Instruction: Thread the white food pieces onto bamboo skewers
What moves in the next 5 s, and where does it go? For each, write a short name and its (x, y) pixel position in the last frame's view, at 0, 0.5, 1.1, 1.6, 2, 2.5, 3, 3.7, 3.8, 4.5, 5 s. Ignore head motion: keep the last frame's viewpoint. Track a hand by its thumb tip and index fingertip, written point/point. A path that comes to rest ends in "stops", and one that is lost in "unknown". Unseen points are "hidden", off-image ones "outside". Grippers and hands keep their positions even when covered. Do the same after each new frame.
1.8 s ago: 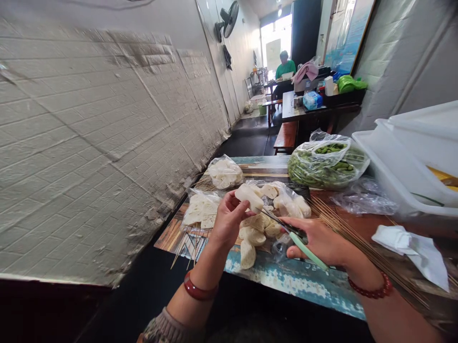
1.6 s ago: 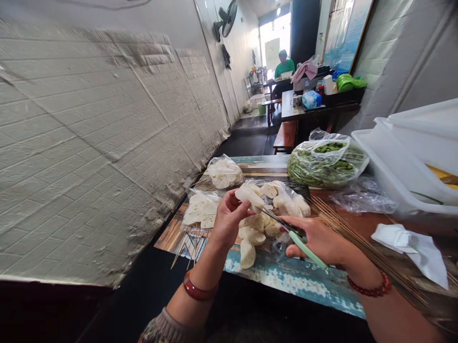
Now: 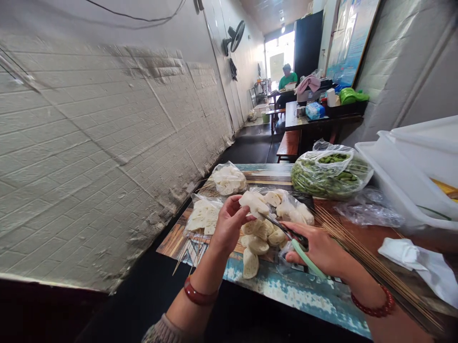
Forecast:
white food piece: (253, 203) (261, 206) (260, 204) (260, 204) (257, 204) (261, 205) (263, 204) (260, 204) (258, 203) (267, 205) (265, 203)
left hand: (249, 205)/(245, 200) (260, 211)/(252, 203) (259, 209)/(254, 203) (260, 208)/(255, 205) (256, 208)/(251, 203) (260, 209)/(251, 203) (264, 211)/(255, 204) (256, 207)/(248, 203) (254, 206)/(247, 201) (267, 211)/(258, 205) (263, 207)/(254, 201)

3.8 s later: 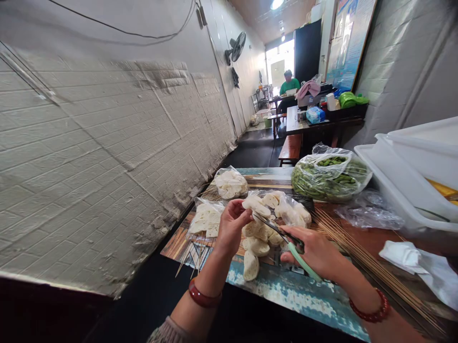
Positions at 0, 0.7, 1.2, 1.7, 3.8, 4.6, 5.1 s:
green-handled scissors: (290, 244) (291, 243) (291, 243) (293, 244) hidden (295, 234) (305, 224)
white food piece: (256, 206) (265, 208) (262, 206) (269, 212) (259, 211) (254, 216) (253, 213)
left hand: (252, 209)/(246, 204) (265, 213)/(256, 208) (261, 209)/(252, 204) (266, 213)/(261, 211) (262, 218)/(257, 211) (253, 216)/(249, 206) (251, 205)/(245, 208)

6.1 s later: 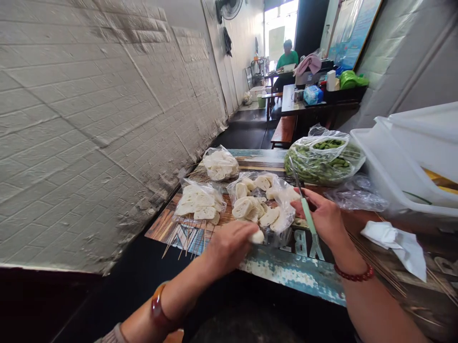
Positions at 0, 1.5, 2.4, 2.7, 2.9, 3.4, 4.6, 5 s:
green-handled scissors: (304, 202) (305, 194) (314, 192) (300, 205) (289, 215) (286, 217) (280, 225) (281, 225)
white food slice: (256, 236) (249, 227) stops
white food piece: hidden (256, 185) (242, 182) (240, 186) (252, 189) (264, 199) (242, 188) (247, 190)
left hand: (247, 237)/(260, 231) (243, 192)/(247, 190) (240, 174)/(246, 181) (243, 193)/(236, 177) (247, 193)/(246, 183) (263, 206)/(260, 187) (243, 196)/(233, 183) (249, 197)/(240, 186)
right hand: (292, 201)/(292, 192) (301, 195)/(301, 185) (306, 191)/(313, 181) unknown

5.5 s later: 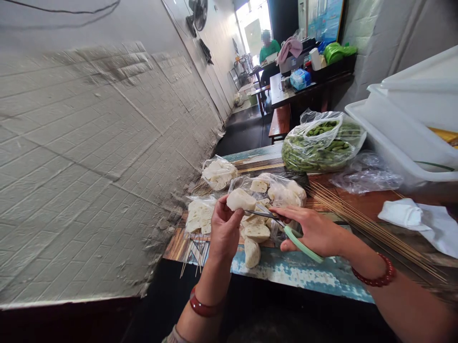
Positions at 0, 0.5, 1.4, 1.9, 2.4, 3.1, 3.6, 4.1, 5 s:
white food piece: (241, 200) (240, 201) (239, 205) (247, 206) (244, 206) (242, 206) (250, 207) (243, 209) (245, 207)
left hand: (243, 208)/(233, 197) (244, 208)/(234, 200) (235, 208)/(233, 201) (244, 209)/(243, 204) (239, 207)/(239, 207) (238, 207)/(238, 205) (249, 210)/(247, 212) (247, 207)/(245, 209) (245, 212)/(251, 210)
right hand: (278, 249)/(269, 210) (279, 240)/(269, 219) (281, 244)/(269, 214) (279, 250)/(268, 213) (278, 240)/(269, 223) (277, 250)/(270, 219) (275, 249)/(268, 218) (273, 240)/(268, 229) (275, 241)/(279, 247)

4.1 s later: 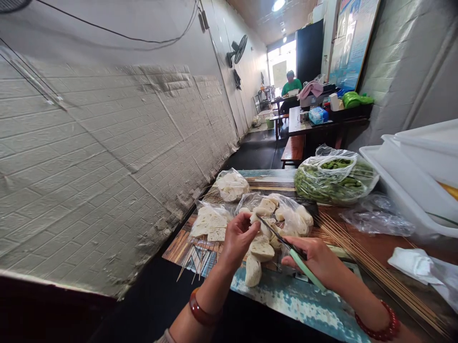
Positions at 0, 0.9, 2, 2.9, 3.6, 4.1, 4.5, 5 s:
green-handled scissors: (291, 251) (294, 251) (294, 226) (325, 216) (309, 228) (290, 233) (306, 230) (268, 232)
white food piece: hidden hidden hidden hidden (255, 204) (255, 209) (233, 216) (245, 235)
left hand: (262, 220)/(259, 222) (257, 225)/(262, 224) (277, 222)/(281, 221) (287, 216)/(289, 215) (257, 205)/(261, 203) (253, 212)/(252, 201) (232, 218)/(234, 209) (244, 251)/(242, 234)
right hand: (281, 258)/(275, 246) (283, 258)/(286, 267) (290, 234)/(293, 220) (309, 217)/(320, 207) (296, 232)/(299, 214) (292, 236)/(286, 227) (294, 230)/(299, 214) (252, 241)/(259, 220)

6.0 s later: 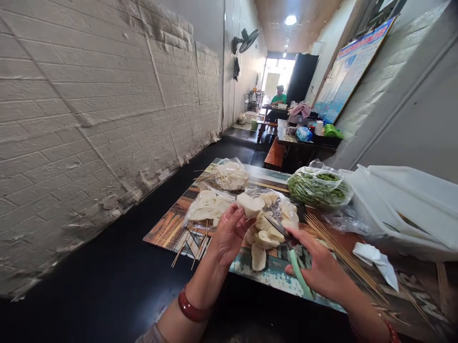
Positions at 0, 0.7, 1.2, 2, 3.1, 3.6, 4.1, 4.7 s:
green-handled scissors: (290, 247) (302, 244) (305, 247) (300, 248) (307, 253) (304, 252) (300, 251) (300, 250)
white food piece: (250, 204) (272, 207) (268, 211) (265, 213) (271, 213) (273, 217) (275, 221) (274, 221)
left hand: (246, 209)/(246, 203) (273, 212)/(265, 205) (272, 217)/(265, 212) (271, 216)/(261, 214) (276, 217)/(264, 213) (279, 222)/(267, 216) (279, 226)/(269, 220) (274, 223)/(268, 221)
right hand: (288, 265)/(283, 229) (297, 267)/(289, 224) (301, 260)/(288, 240) (297, 267)/(285, 239) (303, 269)/(292, 240) (298, 271)/(288, 239) (294, 269)/(284, 236) (293, 263)/(285, 239)

